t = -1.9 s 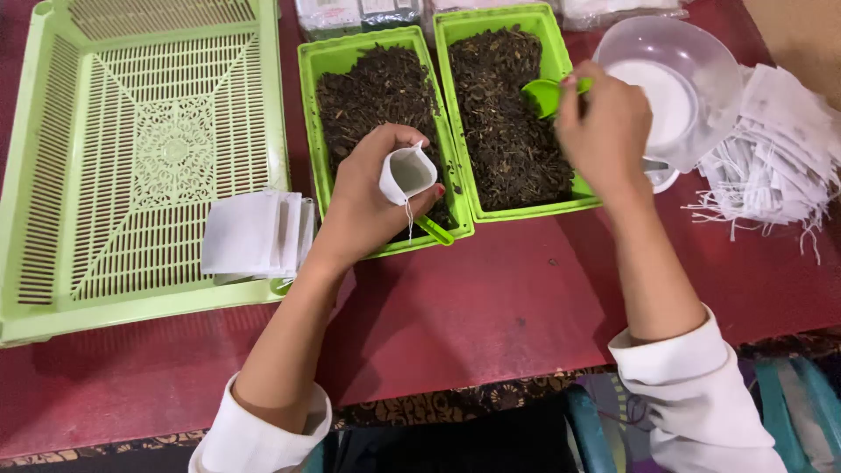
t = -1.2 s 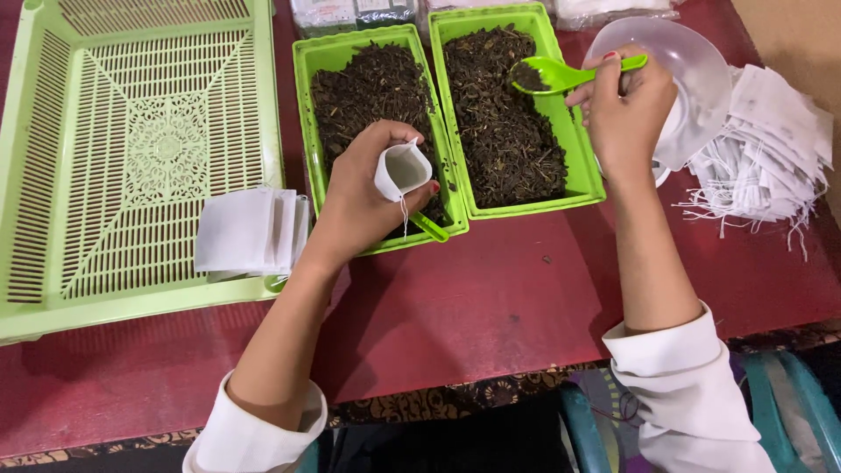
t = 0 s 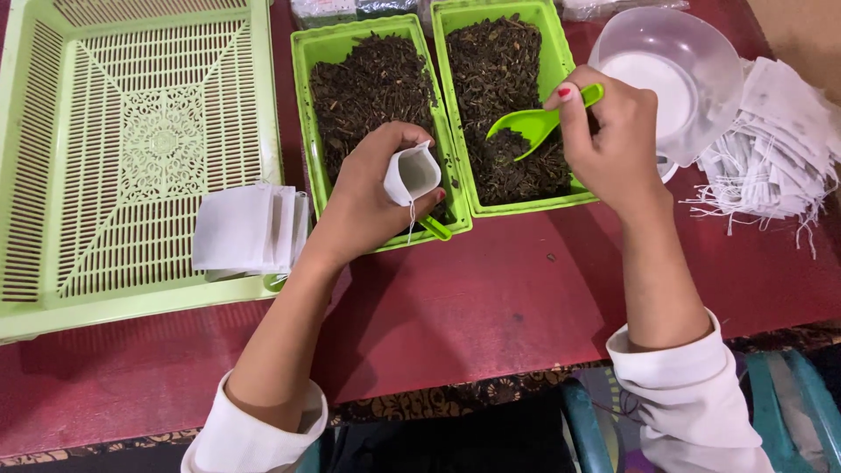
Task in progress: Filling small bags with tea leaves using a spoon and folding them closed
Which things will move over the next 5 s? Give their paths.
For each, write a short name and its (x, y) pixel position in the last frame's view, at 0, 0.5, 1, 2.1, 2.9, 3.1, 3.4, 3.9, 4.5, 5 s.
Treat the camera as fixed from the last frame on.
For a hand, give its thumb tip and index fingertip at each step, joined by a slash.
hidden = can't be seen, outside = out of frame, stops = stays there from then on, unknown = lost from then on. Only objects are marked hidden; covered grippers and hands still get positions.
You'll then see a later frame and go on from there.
green plastic spoon: (541, 121) (551, 105) (569, 96) (574, 118) (588, 107) (565, 119) (565, 112) (578, 108) (580, 101) (559, 113)
right hand: (566, 83)/(551, 109) (575, 79)/(561, 96) (609, 54)/(583, 81) (608, 62)/(589, 103) (632, 45)/(603, 87) (590, 67)/(581, 103) (602, 52)/(574, 92) (613, 51)/(590, 92) (624, 41)/(590, 80) (599, 53)/(566, 94)

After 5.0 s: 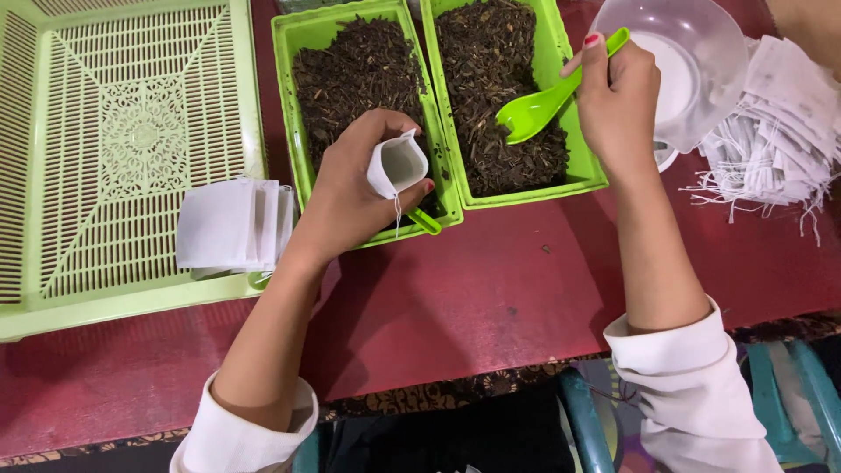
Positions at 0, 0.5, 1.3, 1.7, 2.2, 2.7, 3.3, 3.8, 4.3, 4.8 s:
green plastic spoon: (553, 97) (564, 72) (550, 93) (566, 85) (562, 90) (561, 86) (578, 76) (562, 82) (587, 73) (567, 80)
right hand: (594, 32)/(560, 76) (602, 23)/(576, 54) (583, 33)/(554, 75) (618, 16)/(576, 59) (605, 27)/(575, 66) (608, 23)/(574, 63) (624, 16)/(590, 49) (610, 23)/(576, 58) (630, 17)/(605, 47) (617, 18)/(578, 57)

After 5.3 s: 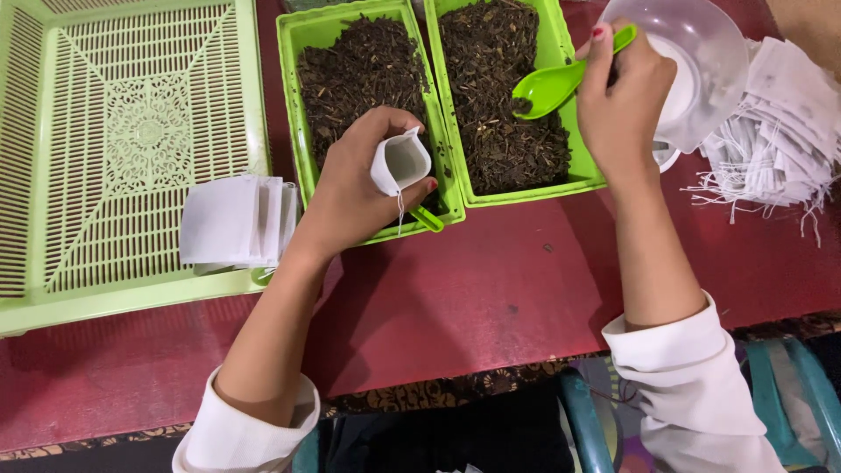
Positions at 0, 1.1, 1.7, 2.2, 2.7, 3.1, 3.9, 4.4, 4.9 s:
white drawstring tea bag: (401, 163) (399, 163) (413, 156) (449, 138) (439, 141) (437, 137) (355, 139) (335, 177) (354, 158)
green plastic spoon: (568, 80) (585, 65) (585, 75) (570, 89) (499, 136) (501, 127) (560, 52) (554, 69) (567, 64)
left hand: (430, 183)/(418, 136) (427, 182)/(417, 134) (432, 175)/(417, 139) (457, 156)/(454, 113) (448, 165)/(433, 76) (447, 161)/(429, 71) (398, 131)/(370, 42) (296, 157)/(370, 56) (367, 133)/(367, 39)
right hand: (604, 26)/(580, 60) (647, 7)/(601, 41) (664, 17)/(605, 55) (645, 40)/(592, 73) (528, 147)/(517, 134) (522, 167)/(519, 145) (611, 34)/(581, 41) (607, 38)/(577, 57) (624, 32)/(592, 52)

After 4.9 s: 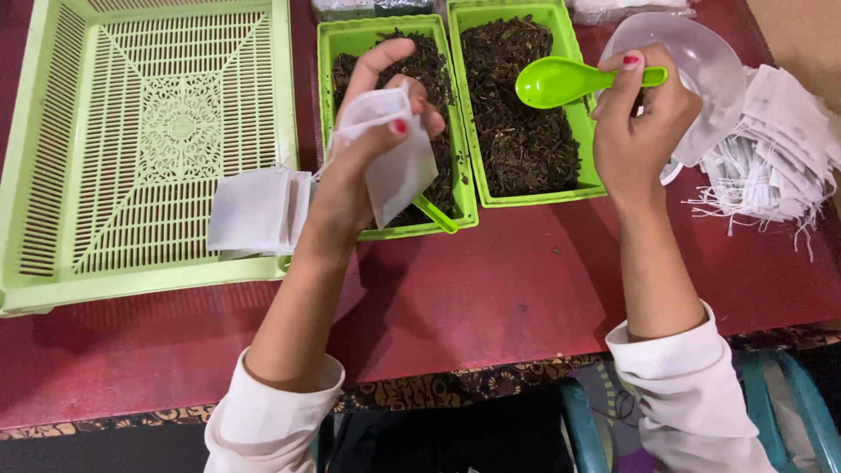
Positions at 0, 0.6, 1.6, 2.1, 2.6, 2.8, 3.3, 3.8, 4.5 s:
white drawstring tea bag: (390, 154) (425, 139) (434, 144) (438, 145) (412, 125) (433, 134) (446, 146) (444, 140) (439, 136)
green plastic spoon: (582, 80) (596, 79) (569, 94) (587, 89) (610, 82) (599, 91) (538, 138) (495, 148) (572, 107)
left hand: (407, 130)/(409, 48) (450, 136)/(440, 80) (460, 151)/(445, 83) (465, 159)/(450, 85) (430, 138)/(406, 66) (448, 151)/(436, 89) (463, 164)/(448, 93) (463, 162)/(441, 85) (452, 161)/(431, 79)
right hand: (636, 53)/(605, 71) (646, 49)/(618, 68) (591, 65)/(587, 81) (635, 49)/(607, 72) (672, 41)/(637, 65) (665, 48)/(623, 76) (593, 114)/(558, 130) (508, 174)/(506, 167) (623, 112)/(600, 106)

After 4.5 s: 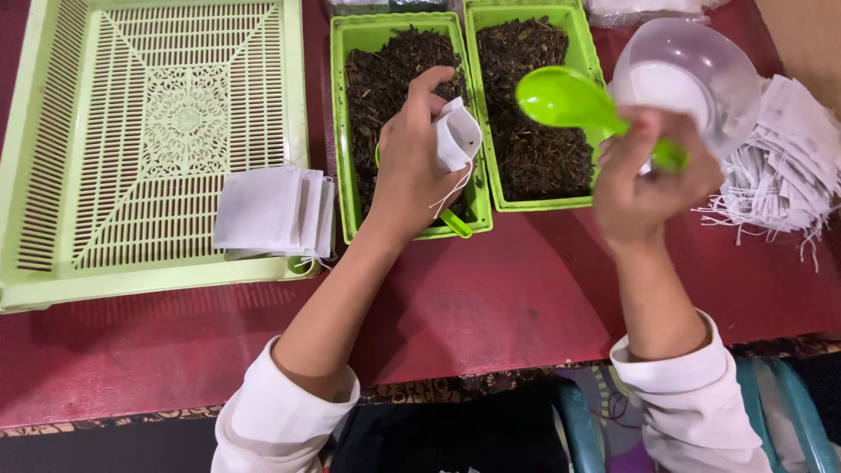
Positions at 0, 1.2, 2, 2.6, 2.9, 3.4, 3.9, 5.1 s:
green plastic spoon: (598, 112) (605, 76) (564, 107) (577, 106) (596, 97) (600, 91) (559, 107) (585, 91)
right hand: (653, 119)/(626, 112) (627, 63)/(618, 77) (576, 89)/(577, 103) (606, 66)/(591, 92) (629, 57)/(613, 87) (635, 56)/(622, 85) (567, 87)/(568, 107) (617, 67)/(600, 87)

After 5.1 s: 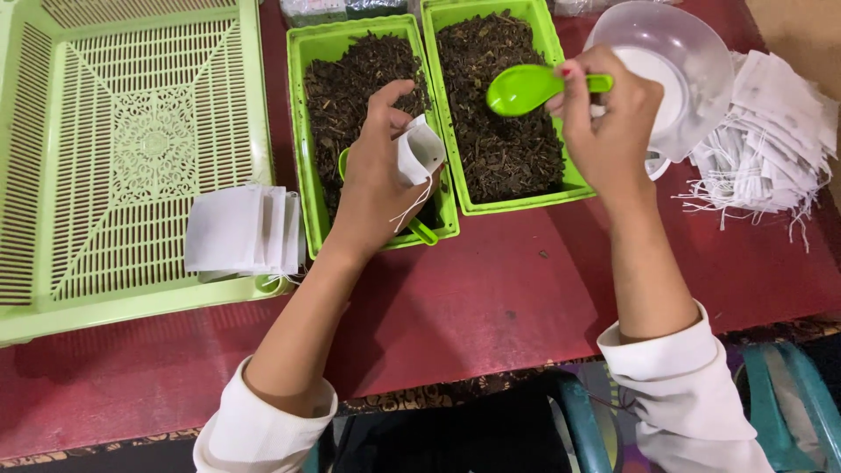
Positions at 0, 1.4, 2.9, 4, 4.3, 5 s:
green plastic spoon: (543, 85) (517, 103) (556, 89) (518, 148) (510, 142) (518, 112)
left hand: (440, 163)/(412, 87) (440, 162)/(412, 88) (445, 173)/(436, 118) (448, 186)/(437, 126) stops
right hand: (571, 59)/(559, 80) (522, 91)/(521, 101) (608, 63)/(580, 85) (521, 124)/(527, 143) (511, 130)/(517, 146) (523, 94)/(532, 114)

